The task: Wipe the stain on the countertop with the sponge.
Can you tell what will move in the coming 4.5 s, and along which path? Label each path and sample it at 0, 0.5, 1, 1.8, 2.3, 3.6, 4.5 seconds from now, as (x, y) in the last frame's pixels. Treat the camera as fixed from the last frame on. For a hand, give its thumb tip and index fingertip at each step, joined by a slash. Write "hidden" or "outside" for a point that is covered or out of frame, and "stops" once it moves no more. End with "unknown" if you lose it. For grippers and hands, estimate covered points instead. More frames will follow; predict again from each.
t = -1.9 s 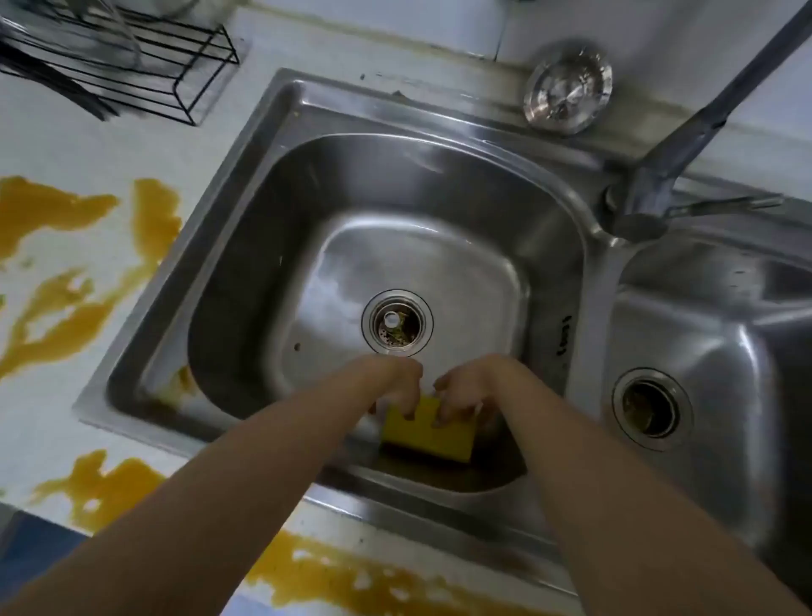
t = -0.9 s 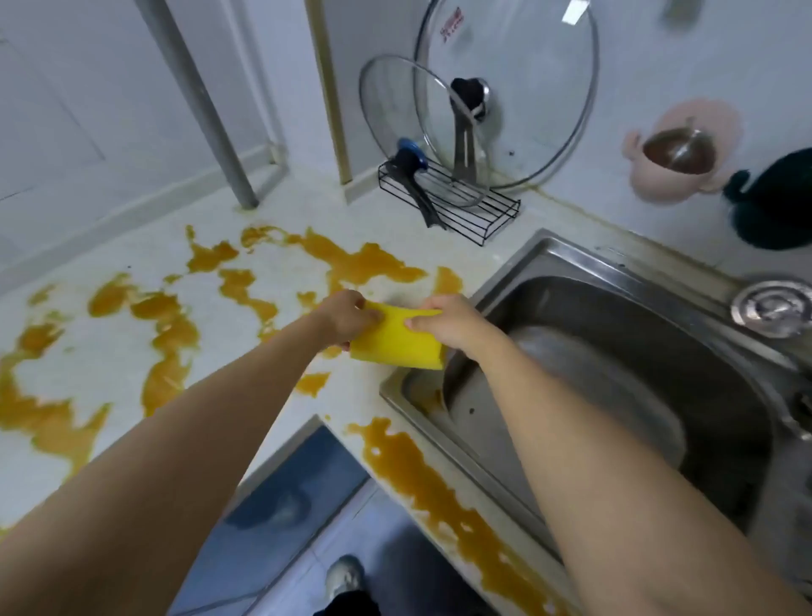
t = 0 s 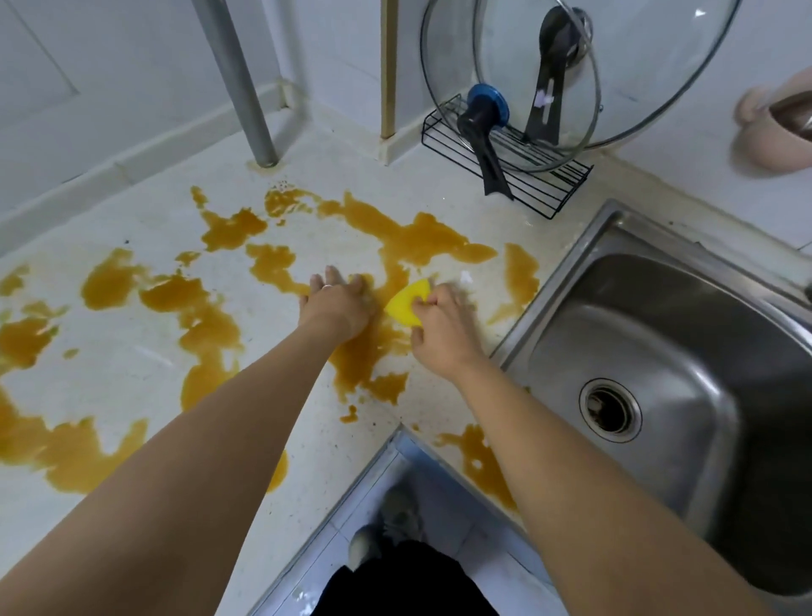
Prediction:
yellow sponge: (410, 305) (419, 288) (437, 276) (467, 269) (501, 228) (454, 290) (458, 241)
left hand: (364, 297)/(354, 273) (363, 302)/(356, 273) (371, 304)/(358, 275) (424, 284)/(395, 247) (428, 284)/(395, 245) (426, 285)/(393, 244) (396, 263)/(354, 230)
right hand: (417, 323)/(416, 303) (417, 308)/(424, 285) (441, 290)/(443, 269) (462, 293)/(475, 264) (516, 249)/(515, 225) (458, 308)/(461, 297) (472, 251)/(466, 239)

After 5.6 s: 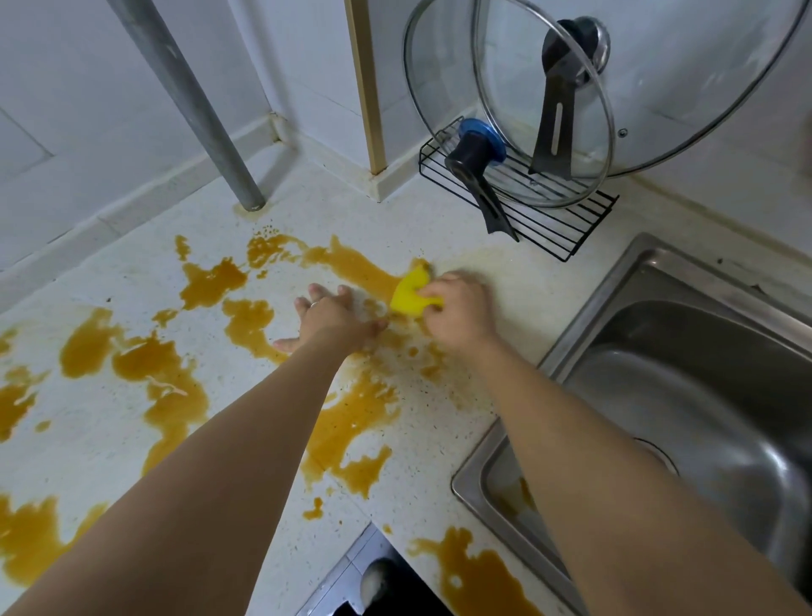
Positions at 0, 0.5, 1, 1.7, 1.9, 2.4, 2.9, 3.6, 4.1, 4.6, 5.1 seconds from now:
yellow sponge: (412, 292) (401, 296) (434, 256) (393, 248) (365, 271) (388, 259) (390, 306) (391, 357) (493, 349) (394, 377) (434, 331)
left hand: (386, 319)/(334, 285) (384, 317)/(341, 283) (382, 317)/(336, 283) (359, 306)/(319, 274) (359, 304)/(317, 269) (358, 305)/(316, 269) (358, 305)/(316, 268) (364, 343)/(325, 301) stops
right hand: (435, 304)/(421, 287) (421, 302)/(407, 283) (451, 277)/(441, 246) (405, 267)/(395, 243) (380, 277)/(369, 258) (400, 272)/(394, 255) (404, 319)/(396, 308) (404, 371)/(401, 356) (495, 357)/(516, 335) (402, 396)/(402, 380) (437, 350)/(442, 331)

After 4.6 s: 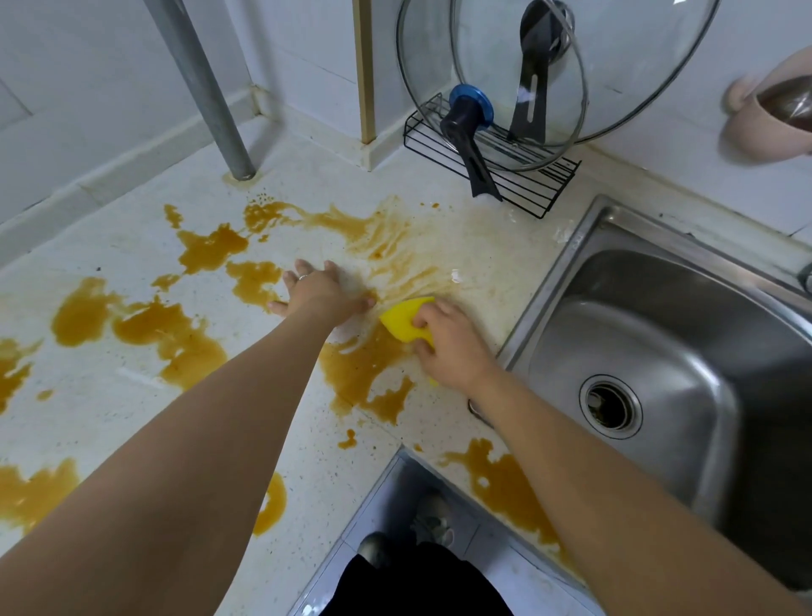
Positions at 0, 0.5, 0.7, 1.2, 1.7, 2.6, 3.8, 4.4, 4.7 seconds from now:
yellow sponge: (407, 320) (437, 279) (397, 282) (414, 221) (348, 234) (344, 208) (351, 301) (360, 309) (384, 295)
left hand: (372, 296)/(328, 262) (370, 298)/(328, 262) (359, 295)/(326, 260) (349, 255)/(308, 227) (345, 256)/(308, 229) (342, 255)/(310, 234) (330, 309)/(307, 263) stops
right hand: (416, 335)/(414, 322) (442, 295)/(444, 279) (409, 294)/(410, 280) (418, 240)/(417, 226) (359, 241)/(354, 235) (354, 220)/(344, 207) (363, 311)/(360, 301) (369, 318)/(370, 314) (391, 306)/(390, 300)

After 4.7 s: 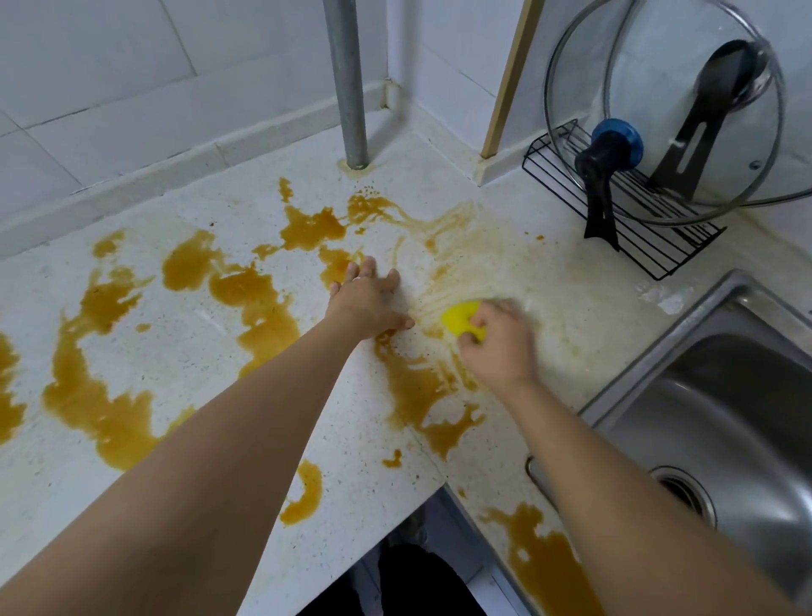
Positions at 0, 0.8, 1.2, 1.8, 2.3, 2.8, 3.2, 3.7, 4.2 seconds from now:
yellow sponge: (464, 320) (371, 388) (398, 402) (394, 391) (412, 318) (355, 310) (344, 310) (424, 245) (338, 258)
left hand: (409, 316)/(393, 266) (345, 363)/(315, 314) (356, 366)/(317, 315) (356, 365)/(319, 315) (352, 338)/(318, 293) (355, 327)/(320, 282) (351, 324)/(318, 283) (326, 294)/(292, 252) (353, 290)/(304, 243)
right hand: (469, 333)/(470, 326) (375, 412)/(377, 389) (415, 418)/(418, 394) (409, 415)/(409, 389) (428, 330)/(426, 315) (371, 326)/(370, 313) (364, 329)/(352, 314) (434, 263)/(435, 255) (361, 274)/(345, 262)

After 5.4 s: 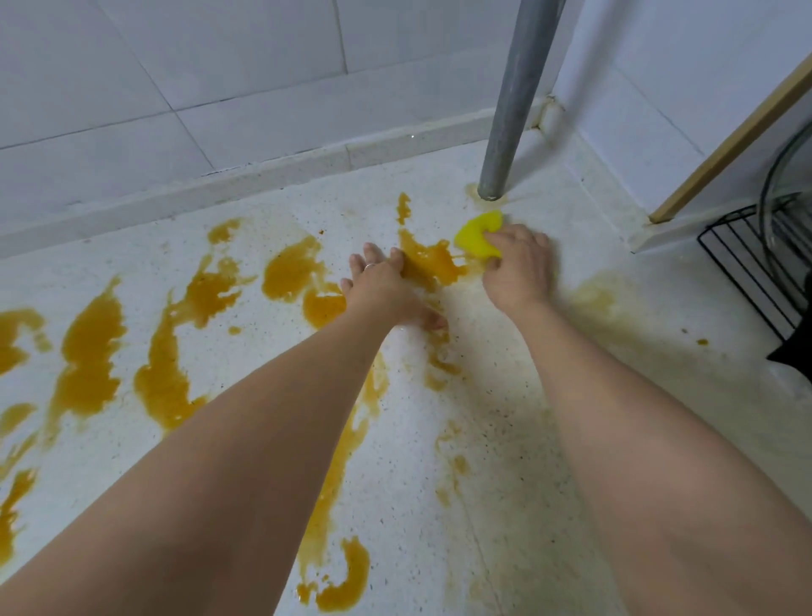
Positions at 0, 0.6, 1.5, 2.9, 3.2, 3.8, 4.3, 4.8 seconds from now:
yellow sponge: (480, 236) (473, 217) (425, 282) (532, 297) (503, 273) (422, 187) (391, 216) (439, 233)
left hand: (443, 320)/(394, 243) (439, 321)/(396, 246) (427, 313)/(394, 248) (497, 353)/(460, 273) (437, 321)/(409, 237) (402, 293)/(367, 215) (400, 292)/(366, 215) (397, 300)/(365, 215)
right hand: (493, 256)/(485, 231) (487, 237)/(481, 214) (447, 298)/(432, 283) (546, 322)/(539, 293) (514, 294)/(509, 270) (432, 204)/(431, 184) (411, 221)/(392, 211) (455, 254)/(445, 234)

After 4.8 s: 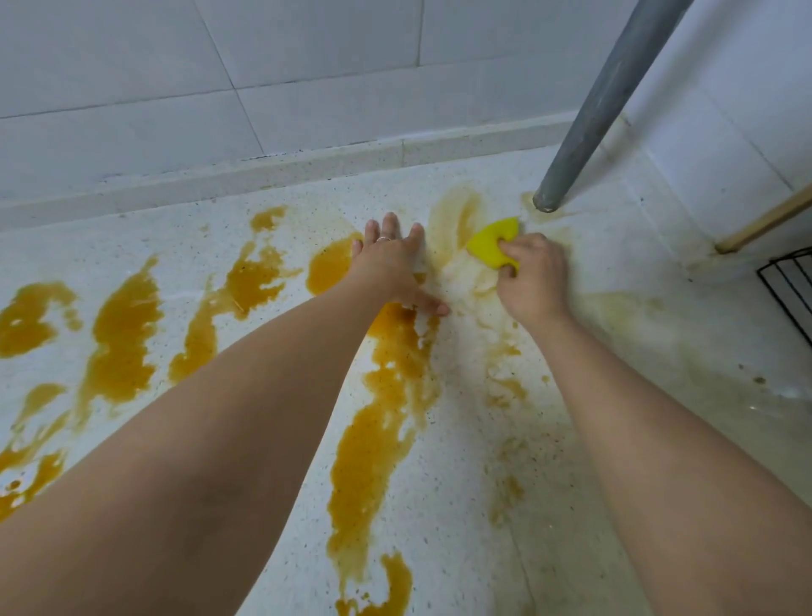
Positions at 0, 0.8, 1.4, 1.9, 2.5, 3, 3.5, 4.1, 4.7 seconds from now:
yellow sponge: (494, 243) (529, 308) (544, 353) (488, 380) (497, 364) (409, 349) (367, 324) (390, 275) (347, 271)
left hand: (445, 309)/(417, 217) (471, 332)/(437, 245) (464, 363)/(445, 271) (464, 362)/(446, 270) (423, 348)/(386, 273) (342, 344)/(301, 294) (342, 345)/(302, 291) (348, 329)/(300, 251) (347, 329)/(300, 247)
right hand: (509, 267)/(498, 244) (543, 324)/(541, 308) (550, 369)/(560, 354) (498, 404)/(503, 383) (491, 388)/(501, 372) (426, 360)/(423, 340) (380, 347)/(377, 322) (401, 298)/(397, 275) (373, 288)/(361, 264)

